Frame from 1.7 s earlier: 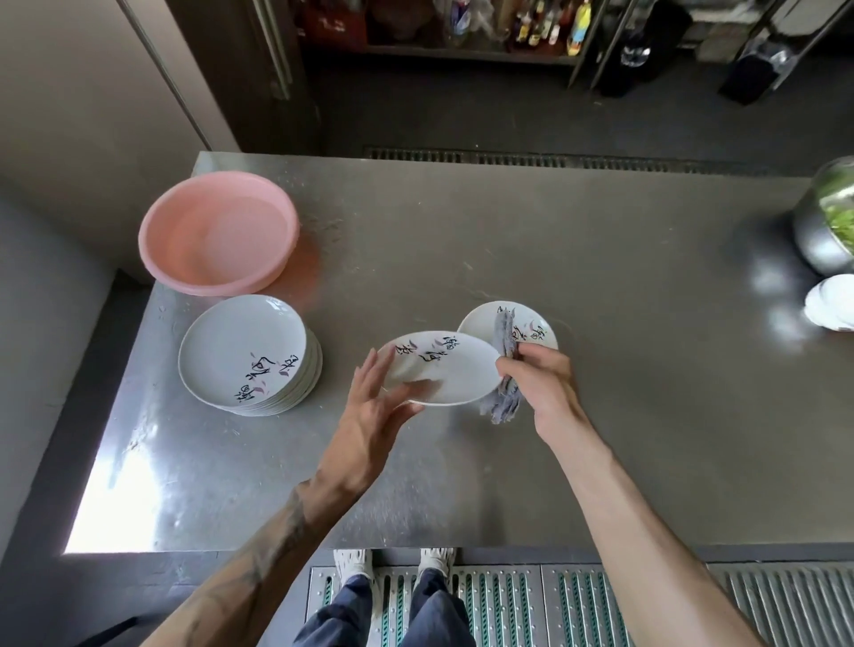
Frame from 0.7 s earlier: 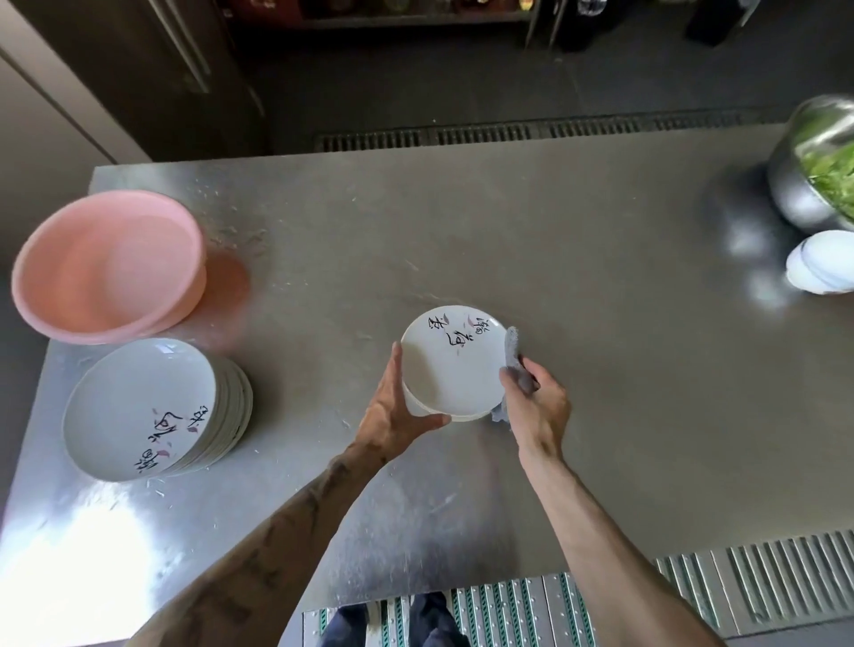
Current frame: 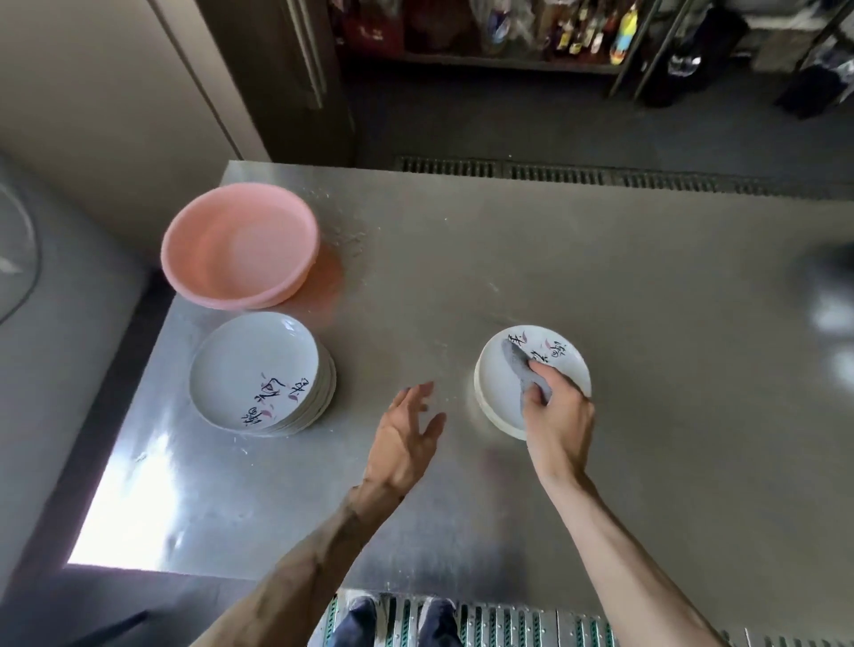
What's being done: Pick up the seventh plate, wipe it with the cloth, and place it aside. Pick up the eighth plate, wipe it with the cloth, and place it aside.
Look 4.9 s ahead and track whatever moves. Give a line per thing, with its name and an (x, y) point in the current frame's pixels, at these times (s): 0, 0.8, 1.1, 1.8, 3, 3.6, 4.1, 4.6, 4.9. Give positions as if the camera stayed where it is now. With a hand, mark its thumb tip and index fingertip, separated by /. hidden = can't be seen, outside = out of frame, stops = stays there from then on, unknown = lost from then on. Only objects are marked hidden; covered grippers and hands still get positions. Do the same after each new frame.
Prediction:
white plate with black calligraphy: (254, 371) (249, 373) (264, 375) (394, 458) (397, 454) stops
gray cloth: (523, 370) (293, 347) (313, 351) (422, 435) (377, 424) (362, 475) (365, 490) (402, 451) (407, 447)
left hand: (440, 416)/(429, 385) (195, 392)/(188, 380) (199, 392)/(195, 362) (347, 463)/(356, 424) (392, 507)/(346, 426) (389, 507)/(348, 428) (390, 512)/(348, 428) stops
right hand: (540, 393)/(523, 371) (316, 362)/(304, 338) (335, 366)/(325, 340) (434, 459)/(430, 445) (389, 431)/(381, 422) (372, 486)/(366, 474) (384, 495)/(372, 482) (421, 467)/(406, 453) (425, 463)/(416, 452)

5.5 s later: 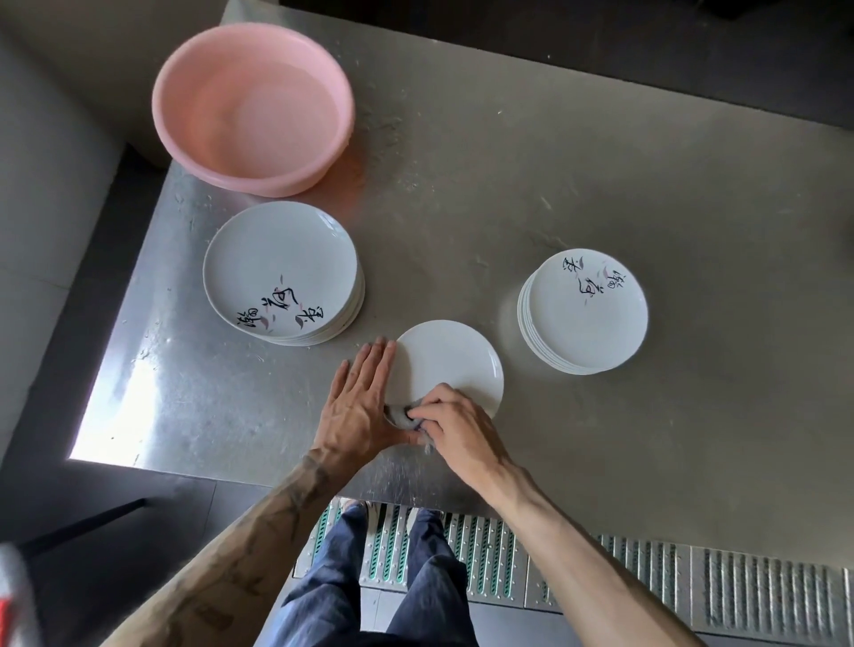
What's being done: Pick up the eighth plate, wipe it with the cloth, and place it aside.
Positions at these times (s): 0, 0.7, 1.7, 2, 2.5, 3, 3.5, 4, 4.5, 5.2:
white plate with black calligraphy: (443, 380) (445, 381) (446, 383) (448, 383) (448, 382) (487, 365) (513, 388) (501, 383) (503, 384) (503, 364)
gray cloth: (406, 418) (439, 418) (471, 376) (485, 381) (497, 417) (535, 360) (530, 318) (560, 331) (550, 318) (493, 353)
left hand: (431, 442)/(386, 343) (436, 442)/(387, 340) (434, 440)/(391, 336) (433, 440)/(392, 338) (433, 439)/(437, 377) (477, 393)/(469, 383) (477, 380)/(496, 388) (448, 372)/(474, 370) (449, 373)/(476, 371) (450, 360)/(480, 352)
right hand: (424, 424)/(408, 413) (457, 424)/(441, 414) (496, 398)/(481, 380) (502, 397)/(490, 383) (508, 420)/(506, 401) (543, 361)/(548, 346) (553, 339)/(547, 310) (580, 347)/(568, 318) (582, 336)/(565, 303) (508, 387)/(497, 346)

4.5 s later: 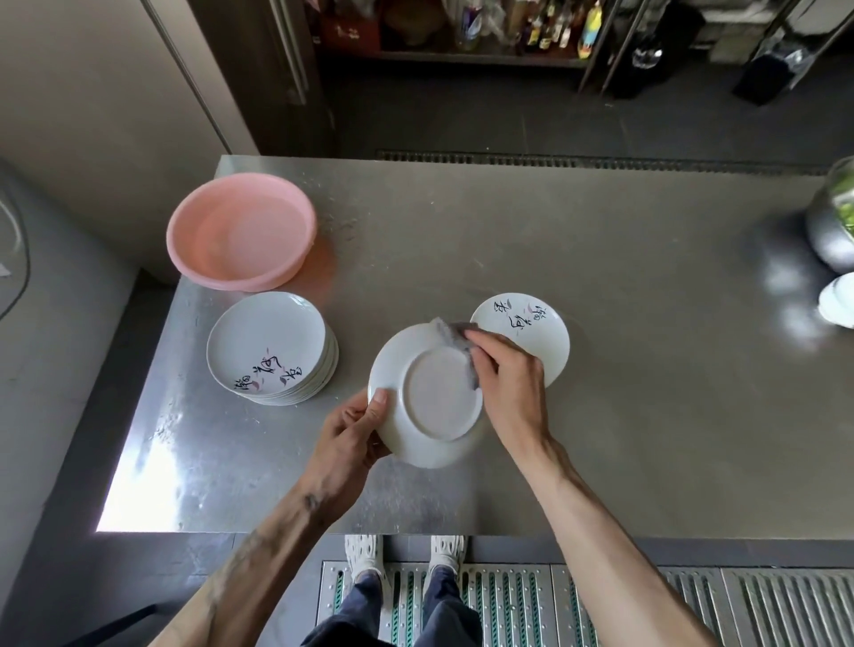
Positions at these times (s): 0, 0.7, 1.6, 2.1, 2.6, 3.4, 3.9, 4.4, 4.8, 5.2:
white plate with black calligraphy: (430, 395) (426, 379) (420, 375) (417, 378) (407, 356) (398, 339) (400, 343) (415, 361) (414, 388) (415, 380)
gray cloth: (459, 343) (418, 373) (416, 375) (433, 326) (455, 328) (400, 363) (404, 368) (474, 353) (395, 330) (451, 350)
left hand: (385, 390)/(412, 390) (385, 381)/(409, 374) (375, 371)/(404, 373) (370, 373)/(399, 368) (359, 356)/(388, 348) (361, 354)/(393, 355) (365, 359)/(395, 354) (376, 367)/(403, 368) (389, 378)/(411, 384) (395, 384)/(394, 413)
right hand: (485, 352)/(467, 330) (435, 398)/(418, 366) (406, 390)/(412, 379) (441, 333)/(434, 308) (458, 331)/(454, 313) (405, 384)/(399, 362) (384, 401)/(378, 376) (474, 350)/(465, 343) (401, 341)/(388, 329) (440, 320)/(440, 334)

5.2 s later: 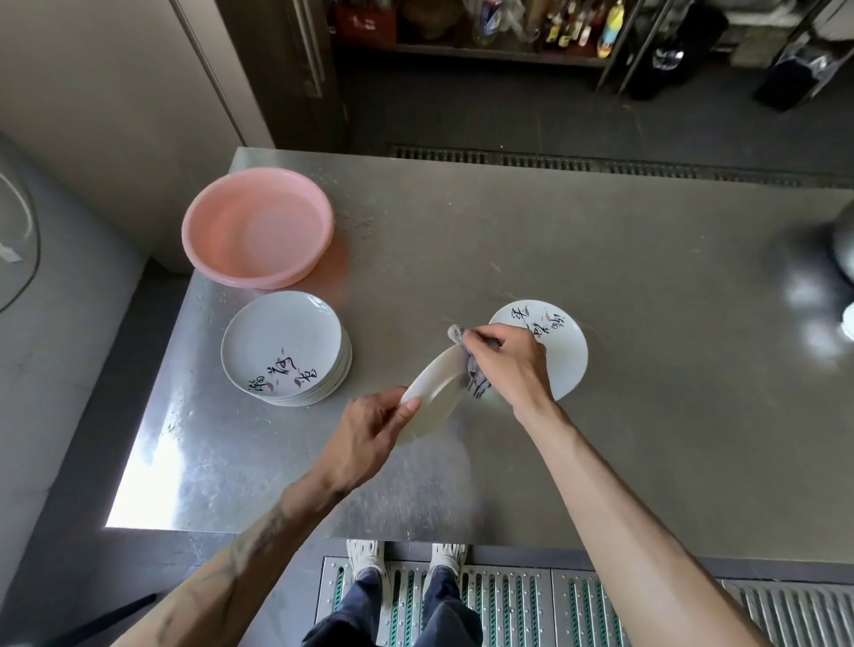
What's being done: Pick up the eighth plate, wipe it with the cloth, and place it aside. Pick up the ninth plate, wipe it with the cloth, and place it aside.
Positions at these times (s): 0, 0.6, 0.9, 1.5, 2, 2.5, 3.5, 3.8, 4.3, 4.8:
white plate with black calligraphy: (435, 390) (492, 357) (523, 354) (539, 348) stops
white plate with black calligraphy: (282, 344) (282, 344) (282, 344) (282, 344) (282, 344) (285, 344) (339, 353) (414, 408) (419, 418) (421, 416)
gray cloth: (474, 360) (552, 369) (578, 363) (584, 372) (510, 352) (335, 320) (388, 336) (460, 396) (449, 391) (409, 380)
left hand: (417, 395)/(414, 424) (481, 397)/(485, 356) (511, 398)/(482, 334) (516, 390)/(512, 323) (452, 375)/(444, 346) (252, 358)/(232, 335) (303, 362)/(282, 335) (392, 426)/(369, 382) (417, 463)/(374, 389) (420, 459)/(372, 392)
right hand: (464, 329)/(463, 343) (546, 368)/(554, 346) (571, 366)/(585, 347) (588, 375)/(589, 358) (509, 361)/(517, 339) (338, 329)/(336, 307) (391, 348)/(392, 323) (461, 407)/(464, 383) (450, 405)/(453, 381) (412, 389)/(412, 371)

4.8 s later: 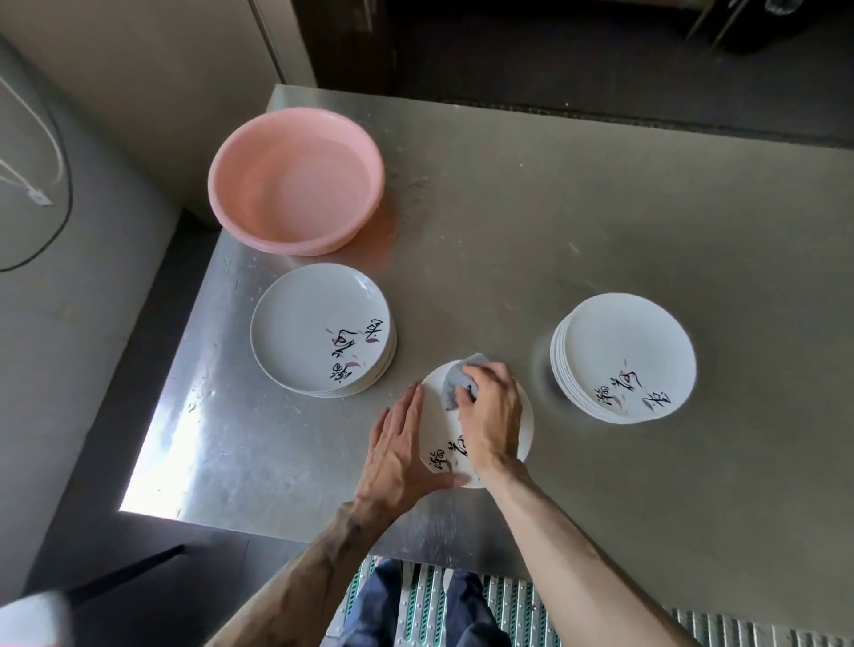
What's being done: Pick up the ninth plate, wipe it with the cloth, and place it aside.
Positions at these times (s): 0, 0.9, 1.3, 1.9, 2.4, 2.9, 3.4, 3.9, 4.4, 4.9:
gray cloth: (463, 380) (427, 416) (491, 396) (457, 429) (433, 434) (484, 385) (438, 438) (450, 447) (471, 412) (505, 417)
left hand: (473, 479)/(417, 389) (452, 463)/(415, 391) (466, 478)/(410, 387) (467, 483)/(413, 388) stops
right hand: (466, 391)/(467, 370) (429, 430)/(421, 408) (495, 415)/(490, 394) (460, 441)/(451, 427) (440, 442)/(430, 428) (492, 403)/(482, 384) (446, 451)/(439, 440) (452, 463)/(443, 448) (477, 434)/(464, 422) (512, 430)/(503, 416)

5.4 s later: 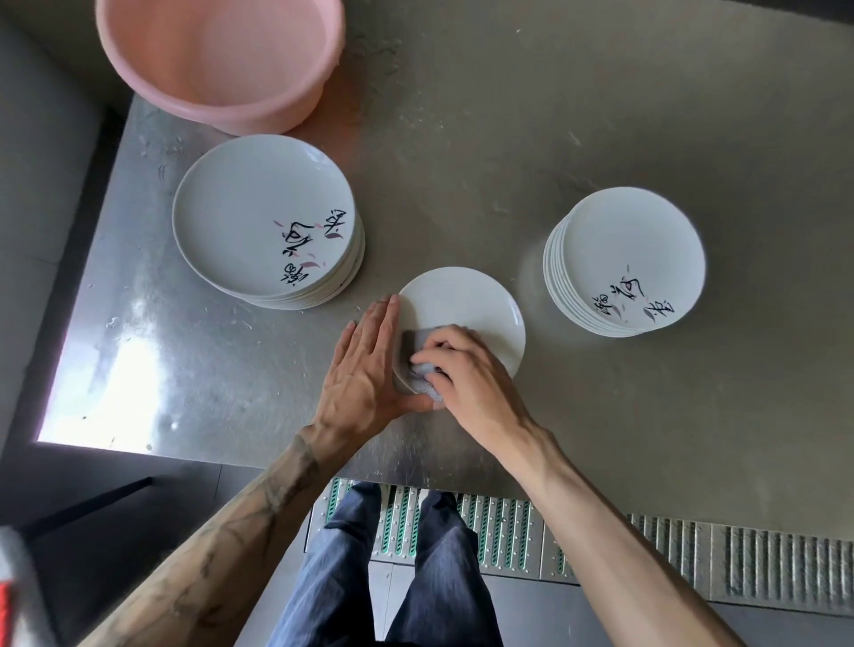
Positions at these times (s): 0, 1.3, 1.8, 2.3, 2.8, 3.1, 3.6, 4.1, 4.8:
white plate with black calligraphy: (458, 334) (462, 337) (467, 337) (512, 313) (555, 350) (565, 352) (551, 318) (508, 276) (509, 275)
gray cloth: (419, 360) (508, 339) (512, 384) (564, 307) (594, 237) (667, 223) (671, 236) (523, 243) (554, 195)
left hand: (446, 405)/(389, 302) (456, 404)/(395, 298) (445, 400)/(446, 330) (487, 340)/(469, 353) (497, 343)/(526, 347) (488, 343)/(522, 342) (448, 317)/(496, 321) (390, 275)/(455, 275) (395, 273)/(464, 279)
right hand: (433, 376)/(419, 359) (517, 360)/(505, 339) (511, 386)/(513, 364) (565, 313)/(576, 285) (622, 262)/(603, 216) (693, 241)/(672, 192) (703, 230)/(684, 178) (548, 304)/(502, 250) (573, 245)/(534, 178)

